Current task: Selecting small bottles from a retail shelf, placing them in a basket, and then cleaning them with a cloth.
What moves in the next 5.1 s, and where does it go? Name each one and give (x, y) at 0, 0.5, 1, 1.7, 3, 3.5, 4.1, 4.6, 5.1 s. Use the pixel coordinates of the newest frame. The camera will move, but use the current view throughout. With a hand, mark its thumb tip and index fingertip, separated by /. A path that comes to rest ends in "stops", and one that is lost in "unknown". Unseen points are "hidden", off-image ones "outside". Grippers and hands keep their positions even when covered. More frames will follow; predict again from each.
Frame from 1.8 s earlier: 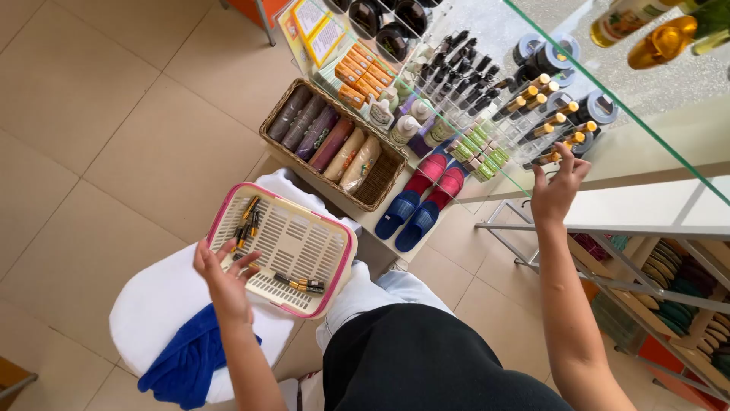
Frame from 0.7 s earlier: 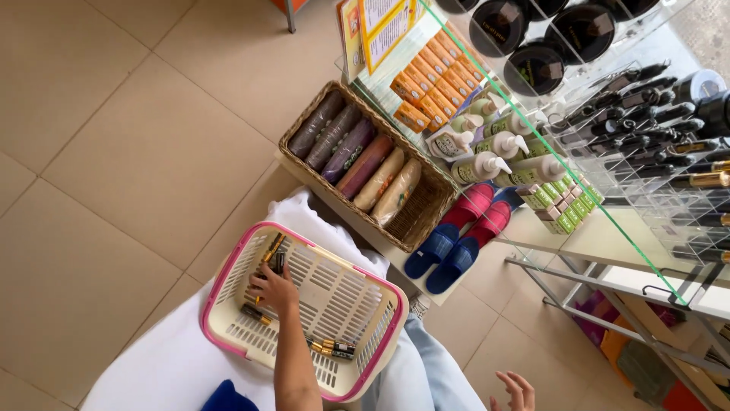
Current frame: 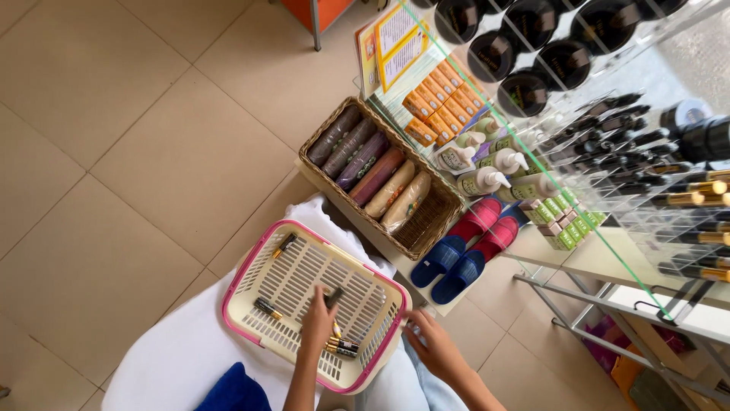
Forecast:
small dark bottle with gold cap: (332, 299) (410, 360) outside outside outside outside outside outside outside
small dark bottle with gold cap: (333, 298) (395, 357) outside outside outside outside outside outside outside
small dark bottle with gold cap: (328, 301) (386, 355) outside outside outside outside outside outside outside
right hand: (405, 330)/(401, 314) (423, 400)/(428, 391) outside outside outside outside (712, 233)/outside outside/(572, 403) (689, 408)/(647, 379)

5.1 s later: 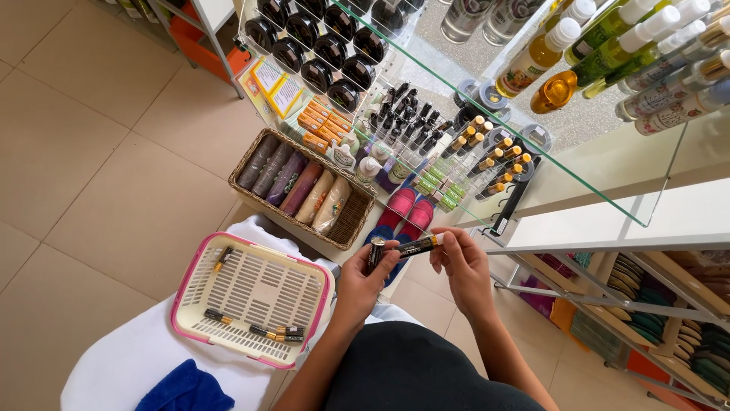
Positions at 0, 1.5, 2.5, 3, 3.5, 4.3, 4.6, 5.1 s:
small dark bottle with gold cap: (419, 245) (478, 170) (478, 178) (478, 178) (478, 178) (478, 178) (478, 178) hidden
small dark bottle with gold cap: (374, 255) (316, 286) (374, 268) (430, 272) (453, 284) (513, 204) (501, 154) (491, 127)
left hand: (394, 254)/(397, 244) (321, 274)/(331, 266) (360, 268)/(361, 252) (406, 291)/(413, 271) (440, 313)/(437, 291) (383, 293)/(374, 262) (353, 281)/(349, 259) (280, 285)/(274, 265)
right hand: (448, 237)/(432, 232) (480, 167)/(488, 159) (385, 284)/(378, 285) (452, 270)/(436, 257) (482, 272)/(463, 254) (526, 212)/(535, 203) (508, 152)/(513, 146) (490, 122)/(499, 114)

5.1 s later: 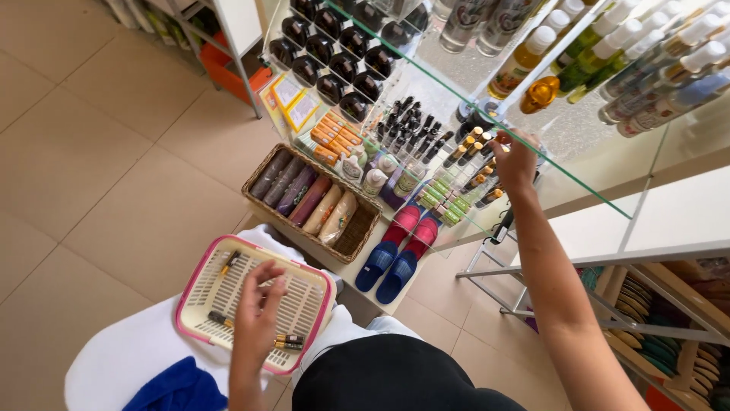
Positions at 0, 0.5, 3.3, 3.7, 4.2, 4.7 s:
small dark bottle with gold cap: (221, 319) (221, 319) hidden (377, 283) (373, 271) (377, 267)
small dark bottle with gold cap: (229, 263) (229, 263) (354, 277) (363, 252) (355, 241) (358, 239)
left hand: (285, 283)/(280, 264) (165, 347)/(161, 333) (358, 280)/(344, 280) (366, 250)/(355, 250) (359, 242)/(352, 236) (365, 237)/(354, 240)
right hand: (492, 142)/(500, 135) (495, 154)/(499, 147) (382, 290)/(375, 287) (385, 278)/(377, 264) (384, 266)/(374, 257) (387, 264)/(376, 251)

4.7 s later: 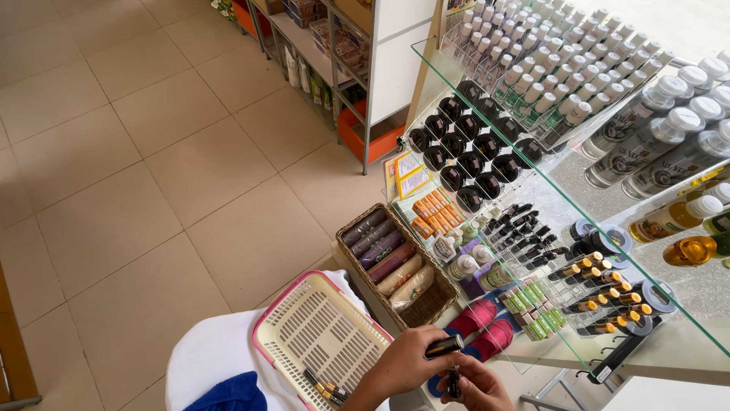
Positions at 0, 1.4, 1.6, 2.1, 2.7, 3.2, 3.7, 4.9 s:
small dark bottle with gold cap: (454, 380) (455, 376) (474, 354) (500, 350) (520, 366) (530, 376) (589, 283) hidden
small dark bottle with gold cap: (444, 346) (443, 342) (425, 331) (441, 357) (466, 362) (482, 366) (428, 343) (468, 373)
left hand: (463, 360)/(446, 353) (459, 358)/(449, 349) (445, 336)/(443, 332) (477, 374)/(472, 361) (501, 381)/(497, 371) (515, 386)/(508, 382) (456, 349)/(454, 344) (454, 336)/(473, 353)
right hand: (463, 378)/(453, 358) (464, 372)/(455, 353) (485, 360)/(477, 332) (513, 359)/(510, 334) (543, 369)/(527, 351) (562, 376)/(545, 358) (594, 278)/(597, 270) (480, 382)/(477, 352)

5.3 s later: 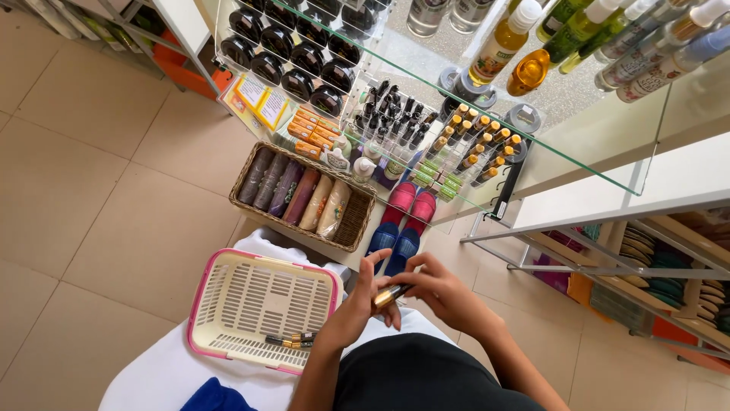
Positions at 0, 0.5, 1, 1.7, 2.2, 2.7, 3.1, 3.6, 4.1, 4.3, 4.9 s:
small dark bottle with gold cap: (392, 293) (438, 250) (446, 225) (462, 131) (462, 137) hidden hidden hidden hidden hidden hidden
small dark bottle with gold cap: (303, 337) (303, 337) (303, 337) (303, 337) (303, 337) (303, 337) (303, 337) hidden hidden hidden (354, 264)
small dark bottle with gold cap: (302, 345) (302, 345) (302, 345) (302, 345) (302, 345) (302, 345) (302, 345) hidden hidden hidden (332, 265)
left hand: (360, 260)/(388, 255) (424, 271)/(424, 258) (421, 264)/(418, 246) (359, 303)/(351, 295) (259, 318)/(256, 316) (268, 330)/(261, 326) (298, 344)/(292, 320) (305, 340)/(301, 325) (301, 315)/(298, 306) (297, 311)/(292, 299) (350, 264)/(343, 256)
right hand: (411, 298)/(391, 283) (435, 263)/(436, 243) (463, 223)/(463, 208) (461, 131)/(465, 122) (460, 135)/(463, 126) (450, 149)/(459, 130) (393, 284)/(391, 265) (403, 306)/(400, 288) (416, 324)/(413, 310) (410, 322)/(407, 313) (366, 269)/(364, 249)

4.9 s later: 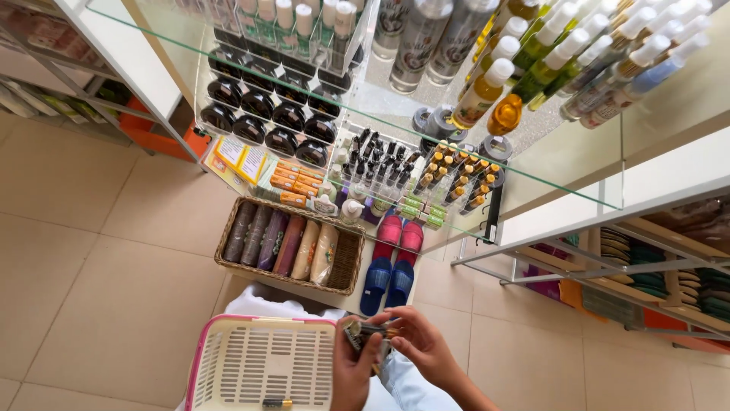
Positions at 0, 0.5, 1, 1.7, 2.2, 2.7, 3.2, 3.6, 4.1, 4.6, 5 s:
small dark bottle with gold cap: (374, 330) (459, 309) (479, 300) (462, 191) (442, 191) hidden hidden hidden hidden hidden hidden
small dark bottle with gold cap: (356, 339) (414, 324) (432, 323) (386, 333) (362, 358) (391, 358) (416, 322) (433, 327) stops
left hand: (373, 334)/(363, 325) (436, 316)/(433, 293) (458, 313)/(457, 316) (405, 321)/(397, 304) (331, 335)/(354, 308) (340, 350)/(348, 296) (381, 319)/(373, 293) (423, 325)/(417, 300) (428, 323)/(414, 302) (429, 315)/(418, 298) (431, 316)/(421, 301)
right hand: (394, 340)/(387, 318) (502, 305)/(482, 310) (517, 297)/(497, 288) (469, 192)/(466, 180) (447, 190)/(442, 179) (419, 267)/(412, 259) (428, 336)/(425, 316) (429, 354)/(423, 310) (421, 356)/(421, 306) stops

